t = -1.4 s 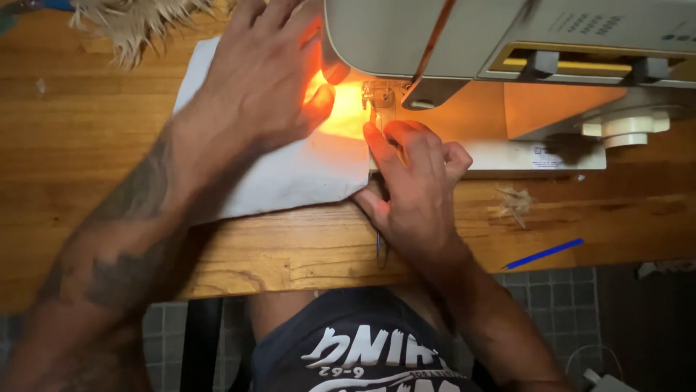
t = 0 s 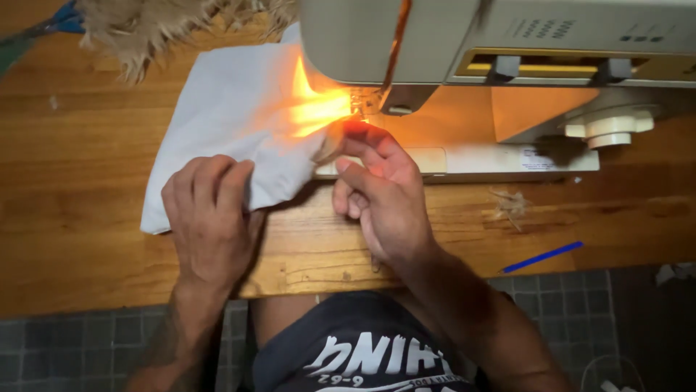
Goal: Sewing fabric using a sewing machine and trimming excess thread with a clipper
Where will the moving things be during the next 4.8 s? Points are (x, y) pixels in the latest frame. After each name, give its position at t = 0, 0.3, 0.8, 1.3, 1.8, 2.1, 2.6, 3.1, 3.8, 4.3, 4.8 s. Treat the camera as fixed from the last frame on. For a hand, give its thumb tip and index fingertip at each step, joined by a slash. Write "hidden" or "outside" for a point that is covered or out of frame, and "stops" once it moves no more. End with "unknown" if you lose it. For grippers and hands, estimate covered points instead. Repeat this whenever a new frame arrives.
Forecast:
white fabric piece: (239, 125) (209, 106) (231, 117) (259, 171) (267, 161) (267, 162) (265, 163) (259, 159) (253, 159) (242, 156) (258, 152)
left hand: (256, 203)/(245, 164) (193, 134)/(204, 144) (174, 142)/(180, 150) (277, 249)/(221, 234) (368, 207)/(349, 188) (356, 217)/(354, 217) (359, 212)/(358, 216) (354, 212)/(348, 208) (350, 226)/(348, 211) (320, 183)/(320, 142) (262, 86)/(224, 84)
right hand: (341, 163)/(348, 134) (330, 139)/(318, 135) (286, 201)/(301, 179) (354, 217)/(362, 256) (372, 199)/(369, 196) (368, 204)/(363, 188) (357, 211)/(353, 213) (358, 206)/(355, 206) (362, 166)/(344, 151) (357, 171)/(350, 164) (358, 176)/(352, 169)

